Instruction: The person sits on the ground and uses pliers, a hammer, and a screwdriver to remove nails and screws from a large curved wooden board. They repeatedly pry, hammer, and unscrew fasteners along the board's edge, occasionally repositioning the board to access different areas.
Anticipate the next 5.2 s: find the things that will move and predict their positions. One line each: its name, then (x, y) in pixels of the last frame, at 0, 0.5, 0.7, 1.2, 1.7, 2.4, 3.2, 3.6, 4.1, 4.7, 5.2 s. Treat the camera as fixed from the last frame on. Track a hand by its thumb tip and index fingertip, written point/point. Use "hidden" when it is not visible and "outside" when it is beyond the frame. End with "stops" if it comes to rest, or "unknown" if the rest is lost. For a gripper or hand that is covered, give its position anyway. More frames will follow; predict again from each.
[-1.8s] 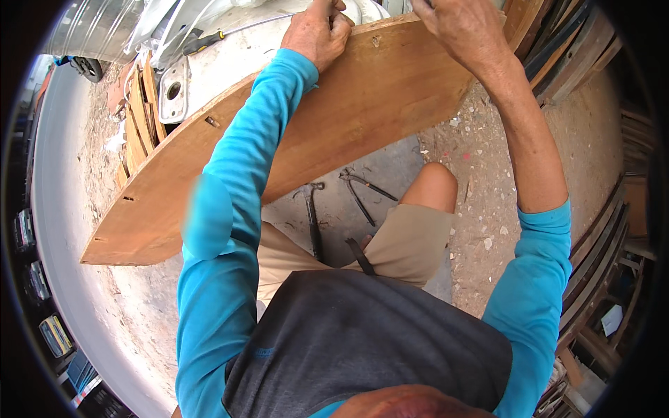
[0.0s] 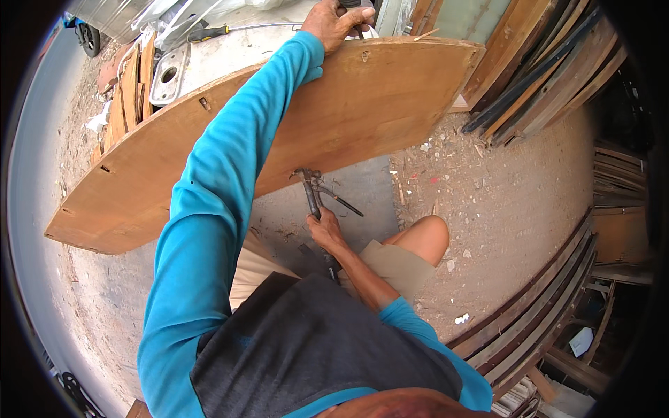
claw hammer with black handle: (317, 214) (468, 93) (442, 22) outside outside outside (395, 25) (389, 23) outside (449, 51) (459, 21)
screwdriver with black-taped yellow handle: (350, 8) (364, 10) (360, 8) (362, 1) (361, 1) (366, 3) (343, 1) (348, 5) (344, 4) (367, 12) (367, 12)
left hand: (371, 10)/(363, 10) (381, 8)/(370, 16) (377, 9)/(368, 16) (381, 12)/(373, 15) (382, 12)/(375, 14) (383, 15)/(375, 17) (349, 0)/(342, 11) (352, 3)/(342, 16) (350, 1)/(346, 11) (382, 17)/(374, 13) (383, 20)/(371, 18)
right hand: (310, 217)/(316, 219) (473, 106)/(473, 106) (472, 42)/(480, 41) outside outside outside (428, 38)/(437, 48) (428, 30)/(430, 19) (427, 10)/outside (461, 57)/(463, 57) (475, 33)/(480, 33)

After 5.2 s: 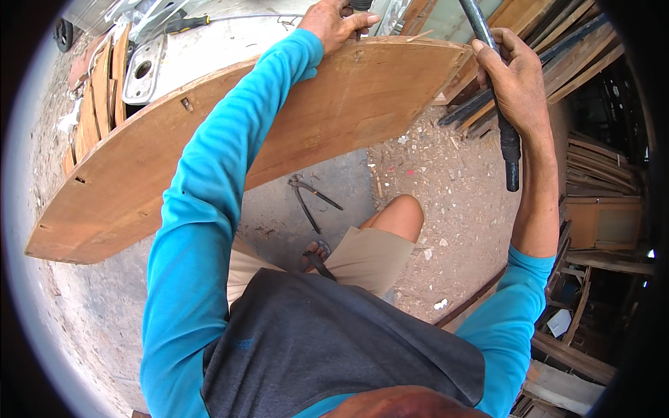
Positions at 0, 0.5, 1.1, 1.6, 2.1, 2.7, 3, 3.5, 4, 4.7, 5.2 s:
claw hammer with black handle: (492, 57) (511, 44) (496, 31) (508, 41) (508, 38) (453, 3) (443, 64) (327, 217) (294, 105) (252, 51) (322, 203)
screwdriver with black-taped yellow handle: (361, 8) (363, 7) (368, 8) (357, 7) (362, 10) (362, 8) (364, 26) outside hidden hidden (159, 58)
left hand: (377, 19)/(362, 14) (379, 20)/(365, 17) (381, 23)/(364, 17) (373, 12)/(360, 16) (378, 20)/(361, 21) (379, 23)/(360, 23) (381, 19)/(366, 18) (376, 12)/outside (121, 65)/(117, 55) (125, 56)/(108, 58) (152, 40)/(164, 39)
right hand: (478, 45)/(480, 43) outside outside outside outside outside (429, 47)/(425, 48) (321, 213)/(320, 216) (283, 118)/(288, 87) (231, 70)/(252, 39) (310, 200)/(311, 202)

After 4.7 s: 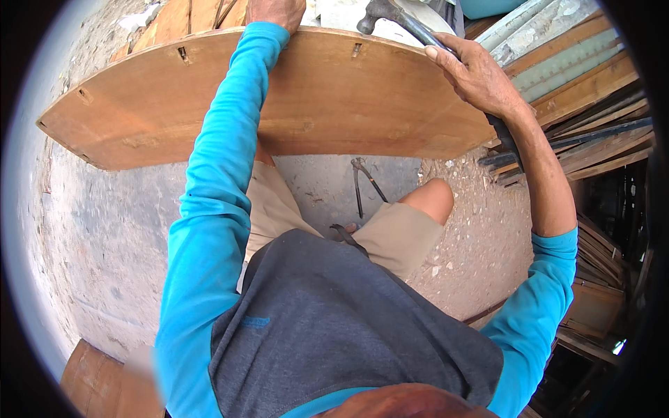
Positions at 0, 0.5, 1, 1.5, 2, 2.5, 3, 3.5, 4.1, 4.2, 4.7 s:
claw hammer with black handle: (439, 47) (402, 184) (425, 163) (516, 48) (461, 2) (479, 8) (422, 157) (386, 200) (521, 181) (539, 164) (566, 125)
screwdriver with black-taped yellow handle: hidden outside (360, 7) (360, 0) outside outside outside (489, 51) (516, 75) stops
left hand: outside outside outside/(368, 2) outside/(372, 2) (383, 7)/(383, 6) (379, 7)/(379, 7) outside (496, 72)/(484, 62) (525, 84)/(514, 74) stops
right hand: (428, 51)/(432, 36) (395, 178)/(390, 181) (419, 164)/(418, 152) (502, 34)/(504, 17) (454, 2)/outside outside (419, 145)/(413, 145) (386, 192)/(383, 191) (526, 178)/(523, 167) (542, 155)/(540, 152) (564, 118)/(563, 110)

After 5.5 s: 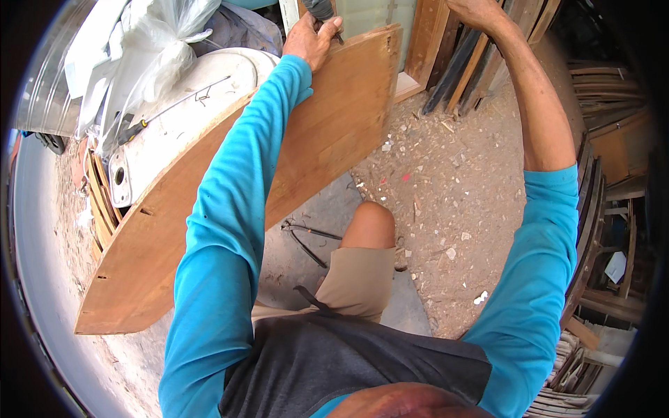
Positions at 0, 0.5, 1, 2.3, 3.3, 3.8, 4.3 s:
claw hammer with black handle: (463, 22) (474, 35) (406, 216) (203, 279) (56, 245) (51, 225) (68, 232)
screwdriver with black-taped yellow handle: (324, 15) (329, 13) (336, 10) (78, 249) (79, 241) stops
left hand: (340, 20)/(329, 20) (345, 21)/(332, 22) (349, 24)/(331, 16) (80, 254)/(81, 238) (85, 248)/(83, 231) stops
right hand: outside (444, 3)/outside (403, 208)/(400, 210) (203, 294)/(201, 271) (58, 261)/(51, 231) (53, 241)/(44, 217) (70, 244)/(59, 222)

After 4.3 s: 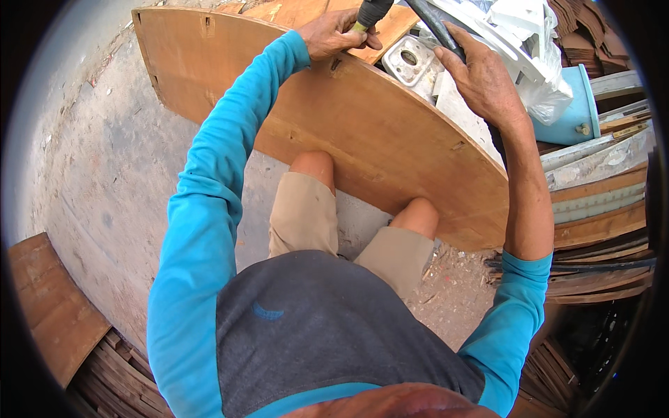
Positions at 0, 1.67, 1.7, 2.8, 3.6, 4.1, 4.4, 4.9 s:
claw hammer with black handle: (452, 47) (447, 161) (447, 163) (448, 167) (358, 123) (308, 85) (299, 84) (309, 86)
screwdriver with black-taped yellow handle: (368, 17) (310, 96) (310, 102) (167, 36) outside outside outside outside
large curved wooden board: (364, 138) (364, 138) (364, 138) (364, 138) (364, 138) (304, 98) (281, 108) (280, 97)
left hand: (370, 35)/(377, 31) (320, 107)/(311, 100) (321, 113)/(312, 105) (192, 33)/(177, 29) outside outside outside outside
right hand: (439, 48)/(448, 24) (443, 163)/(452, 145) (444, 163)/(452, 145) (441, 164)/(434, 171) (354, 106)/(352, 128) (298, 82)/(296, 93) (284, 85)/(287, 95) (297, 84)/(303, 93)

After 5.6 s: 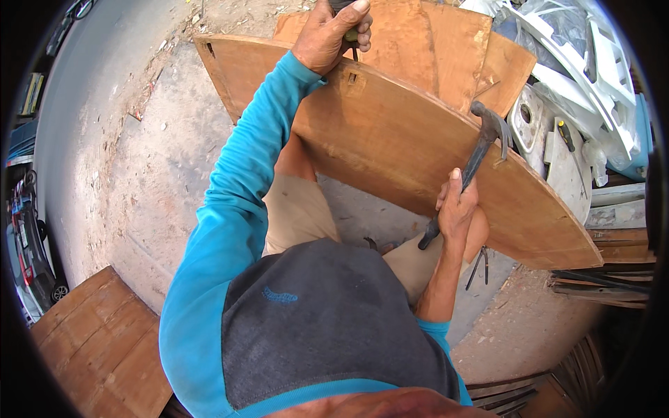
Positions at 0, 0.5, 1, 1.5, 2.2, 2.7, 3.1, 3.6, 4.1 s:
claw hammer with black handle: (468, 172) (470, 170) (469, 168) (493, 49) (476, 28) (482, 33) (491, 82) (517, 33) (479, 36)
screwdriver with black-taped yellow handle: (347, 21) (356, 13) (371, 14) (386, 12) (387, 7) (381, 10) stops
left hand: outside/(365, 8) (373, 2)/(374, 15) (399, 27)/(386, 13) (411, 30)/(394, 18) (409, 24)/(397, 16) (407, 26)/(394, 22) (408, 19)/(395, 17) (411, 21)/(393, 22) (407, 20)/(390, 23)
right hand: (458, 170)/(450, 178) (457, 168)/(451, 178) (458, 166)/(460, 167) (482, 50)/(498, 42) (468, 39)/(480, 29) (468, 38)/(485, 33) (478, 72)/(485, 80) (491, 14)/(502, 12) (474, 42)/(486, 29)

